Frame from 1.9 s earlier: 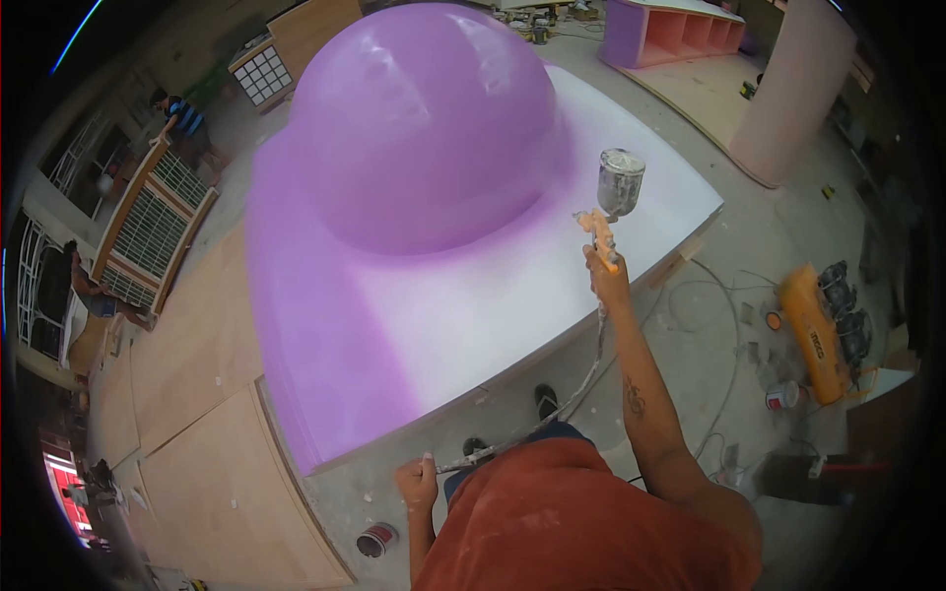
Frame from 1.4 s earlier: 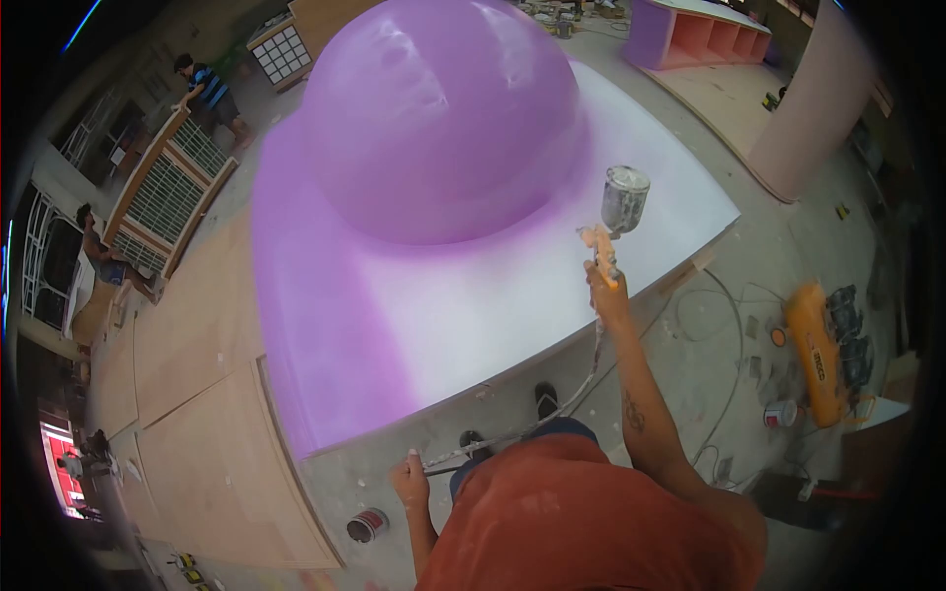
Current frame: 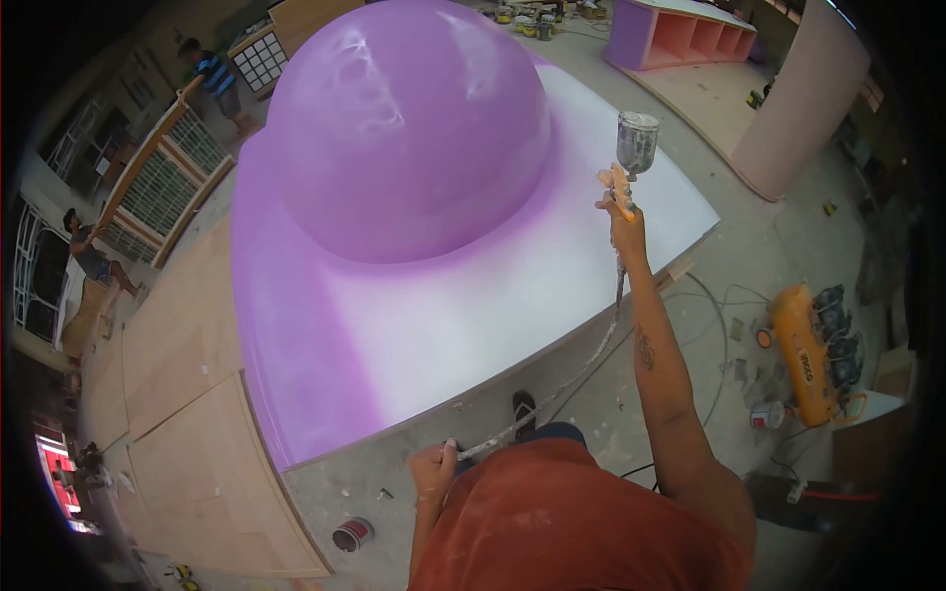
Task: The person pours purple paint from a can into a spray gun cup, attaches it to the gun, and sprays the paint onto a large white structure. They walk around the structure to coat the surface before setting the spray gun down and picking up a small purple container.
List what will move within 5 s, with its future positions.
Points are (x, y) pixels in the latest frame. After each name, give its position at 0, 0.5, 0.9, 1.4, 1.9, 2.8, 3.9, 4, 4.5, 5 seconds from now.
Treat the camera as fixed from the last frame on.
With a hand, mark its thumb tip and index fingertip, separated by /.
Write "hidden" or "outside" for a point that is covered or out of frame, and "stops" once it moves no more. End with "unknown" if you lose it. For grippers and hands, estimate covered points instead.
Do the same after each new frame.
orange spray gun with metal cup: (627, 168) (582, 235) (428, 281) (342, 296) (485, 318) (348, 254) (337, 215) (338, 214) (341, 247) (348, 236)
paint-stained air hose: (569, 386) (529, 446) (449, 483) (411, 496) (435, 507) (511, 424) (544, 332) (547, 330) (551, 329) (550, 342)
left hand: (449, 441)/(444, 463) (398, 464)/(399, 487) (342, 503)/(346, 522) (324, 534)/(333, 552) (311, 511)/(318, 527) (436, 519)/(428, 521) (539, 461)/(533, 479) (544, 461)/(536, 479) (514, 476)/(510, 493) (527, 474)/(522, 492)
right hand: (607, 198)/(605, 208) (563, 268)/(566, 281) (413, 323)/(423, 333) (332, 336)/(343, 347) (461, 357)/(465, 359) (381, 290)/(386, 277) (377, 237)/(389, 230) (376, 236)/(389, 229) (382, 251)/(394, 247) (385, 254)/(399, 250)

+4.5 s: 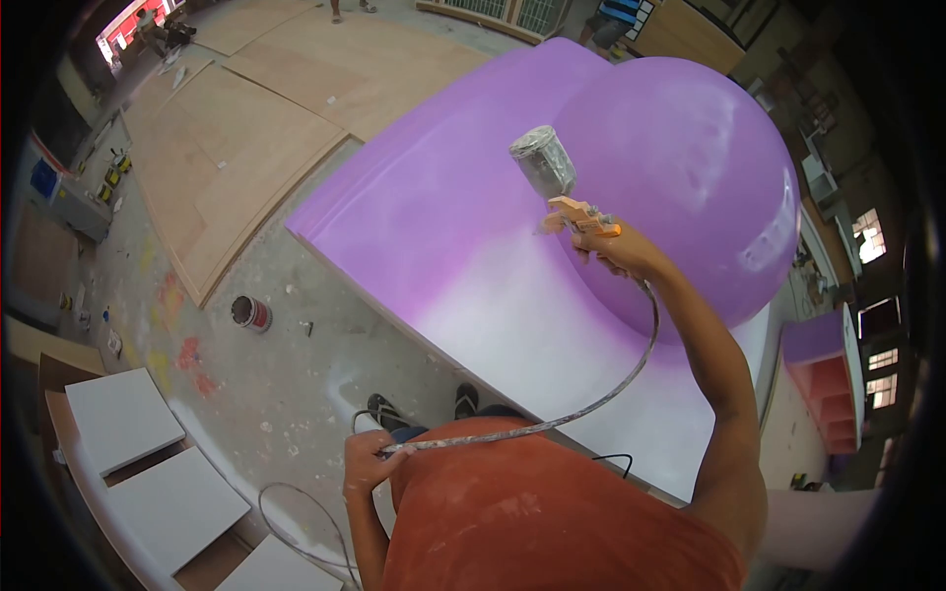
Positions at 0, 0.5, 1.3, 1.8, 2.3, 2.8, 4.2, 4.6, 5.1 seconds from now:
orange spray gun with metal cup: (560, 194) (567, 192) (577, 208) (585, 224) (583, 206) (574, 218) (568, 175) (565, 128) (735, 351)
paint-stained air hose: (565, 420) (551, 424) (560, 423) (560, 442) (552, 429) (559, 439) (556, 429) (525, 387) (492, 439)
left hand: (411, 450)/(392, 453) (418, 460)/(396, 462) (413, 446)/(394, 447) (419, 458)/(398, 457) (417, 454)/(399, 456) (418, 459)/(400, 460) (405, 474)/(384, 479) (404, 464)/(383, 473) (331, 455)/(342, 474)
right hand: (576, 237)/(582, 245) (569, 237)/(576, 247) (588, 258)/(597, 264) (596, 278)/(597, 286) (590, 261)/(594, 267) (583, 270)/(586, 280) (561, 216)/(562, 223) (549, 169)/(555, 176) (706, 390)/(691, 350)

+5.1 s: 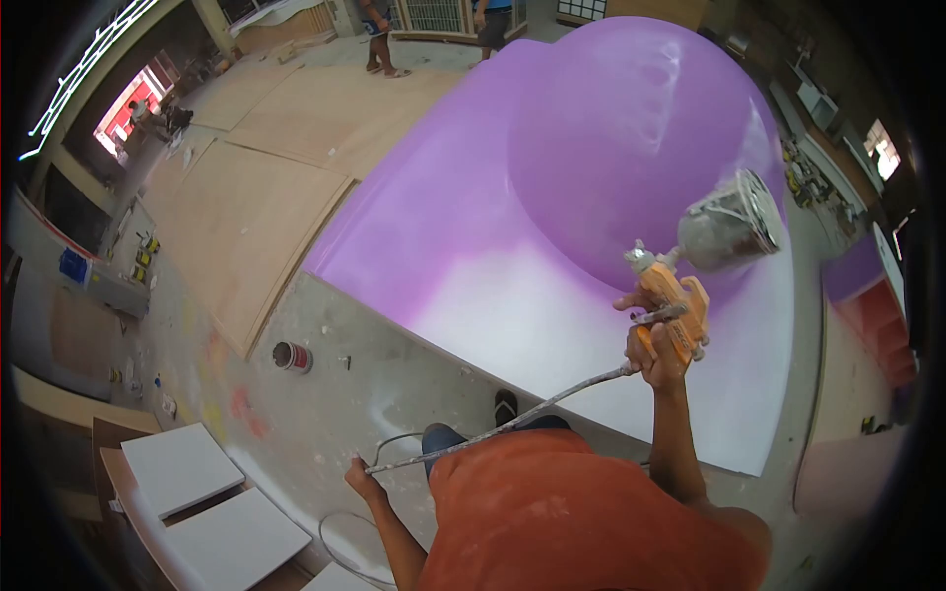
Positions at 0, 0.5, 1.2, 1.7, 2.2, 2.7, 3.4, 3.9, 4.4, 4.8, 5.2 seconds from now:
orange spray gun with metal cup: (689, 273) (786, 457) (792, 480) (829, 460) (834, 457) (798, 527) (812, 528) (860, 446) (902, 368) (897, 311) (840, 226)
paint-stained air hose: (507, 426) (586, 478) (611, 499) (660, 498) (699, 506) (675, 549) (684, 535) (752, 506) (788, 453) (790, 415) (793, 363)
left hand: (355, 454)/(367, 471) (475, 483)/(468, 494) (501, 523)/(493, 533) (585, 516)/(576, 517) (677, 514)/(674, 506) (637, 554)/(633, 546) (631, 548)/(615, 547) (709, 548)/(699, 549) (731, 539)/(720, 542) (735, 534)/(724, 538) (788, 479)/(783, 485)
right hand: (660, 323)/(641, 286) (753, 485)/(760, 476) (763, 502)/(769, 490) (810, 480)/(812, 464) (817, 485)/(816, 469) (777, 553)/(782, 538) (797, 545)/(792, 540) (849, 470)/(849, 463) (895, 387)/(892, 383) (893, 327)/(888, 324) (840, 244)/(833, 245)

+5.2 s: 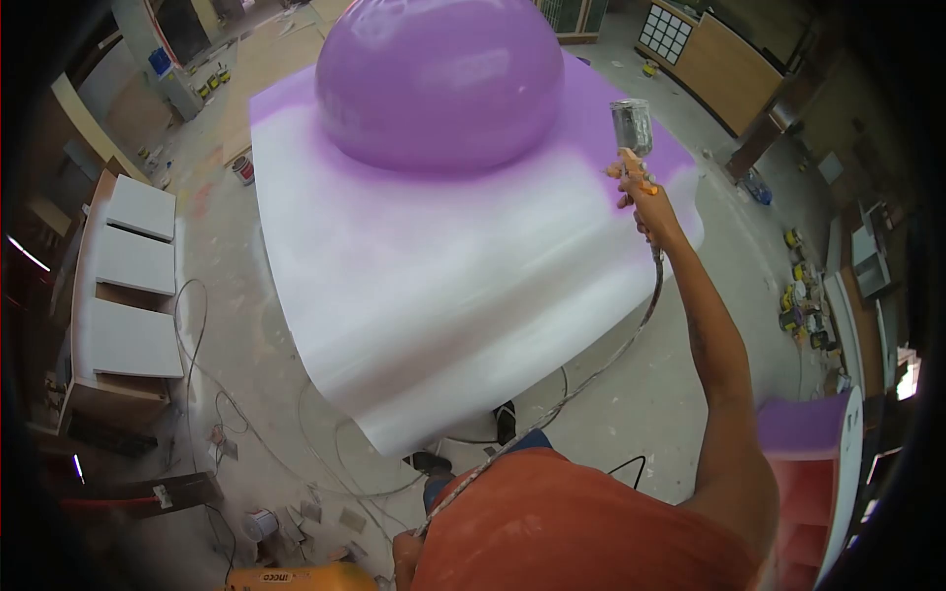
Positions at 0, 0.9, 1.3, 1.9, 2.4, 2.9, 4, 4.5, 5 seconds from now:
orange spray gun with metal cup: (633, 151) (616, 105) (560, 127) (300, 203) (405, 161) (581, 113) (323, 231) (575, 152) (612, 147)
paint-stained air hose: (559, 405) (568, 329) (540, 358) (411, 410) (449, 400) (542, 333) (405, 431) (527, 377) (554, 363)
left hand: (422, 530)/(418, 534) (445, 491)/(439, 502) (408, 509)/(408, 522) (340, 546)/(342, 553) (333, 533)/(334, 539) (401, 480)/(396, 500) (351, 575)/(354, 578) (392, 511)/(386, 523) (435, 497)/(430, 513)
right hand: (625, 180)/(623, 190) (603, 127)/(609, 134) (554, 154)/(564, 161) (305, 228)/(315, 231) (405, 190)/(406, 191) (574, 135)/(576, 142) (331, 262)/(335, 265) (569, 183)/(571, 189) (603, 179)/(608, 191)

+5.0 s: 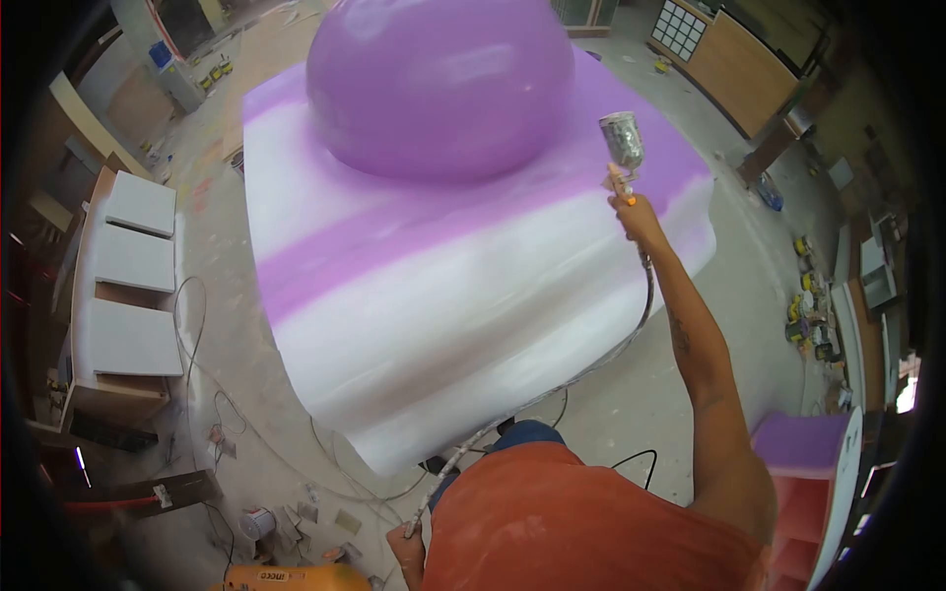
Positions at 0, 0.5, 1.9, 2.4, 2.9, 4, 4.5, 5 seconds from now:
orange spray gun with metal cup: (622, 161) (358, 272) (530, 225) (327, 341) (622, 204) (313, 360) (610, 228) (631, 223)
paint-stained air hose: (547, 393) (431, 450) (479, 431) (389, 470) (525, 417) (384, 474) (520, 430) (529, 418)
left hand: (418, 523)/(412, 538) (362, 579)/(366, 586) (383, 547)/(386, 560) (353, 584)/(355, 586) (396, 528)/(395, 542) (373, 586)/outside (407, 536)/(406, 550) (425, 527)/(426, 540)
right hand: (611, 198)/(616, 211) (362, 312)/(377, 314) (519, 266)/(528, 282) (332, 375)/(348, 375) (609, 241)/(614, 253) (320, 398)/(337, 398) (595, 266)/(601, 279) (615, 259)/(619, 275)

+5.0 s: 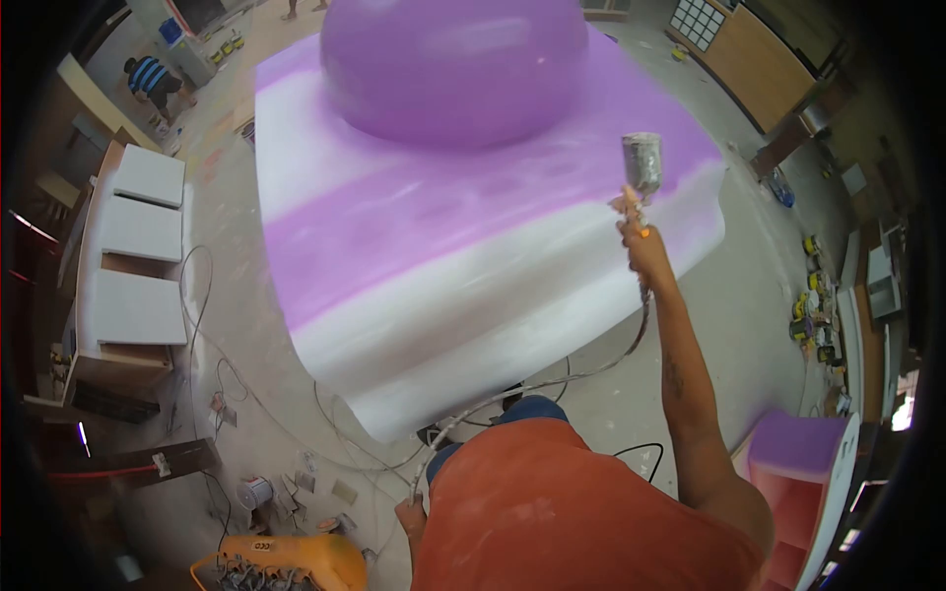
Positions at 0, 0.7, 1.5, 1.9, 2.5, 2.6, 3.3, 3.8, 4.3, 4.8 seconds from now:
orange spray gun with metal cup: (637, 189) (350, 337) (701, 190) (516, 293) (401, 342) (476, 315) (717, 193) (431, 301) (463, 261) (687, 155)
paint-stained air hose: (529, 387) (389, 445) (571, 377) (452, 435) (396, 451) (427, 450) (578, 372) (433, 437) (450, 433) (565, 366)
left hand: (418, 495)/(418, 509) (364, 553)/(368, 561) (439, 479)/(434, 493) (381, 530)/(385, 540) (363, 549)/(367, 559) (370, 540)/(373, 550) (442, 479)/(435, 489) (375, 532)/(379, 543) (368, 530)/(369, 542) (422, 474)/(419, 486)
right hand: (620, 224)/(625, 241) (358, 379)/(375, 384) (680, 216)/(681, 227) (502, 336)/(510, 348) (400, 389)/(414, 398) (466, 360)/(473, 369) (694, 216)/(694, 230) (430, 350)/(447, 366) (456, 308)/(465, 312) (668, 183)/(669, 196)

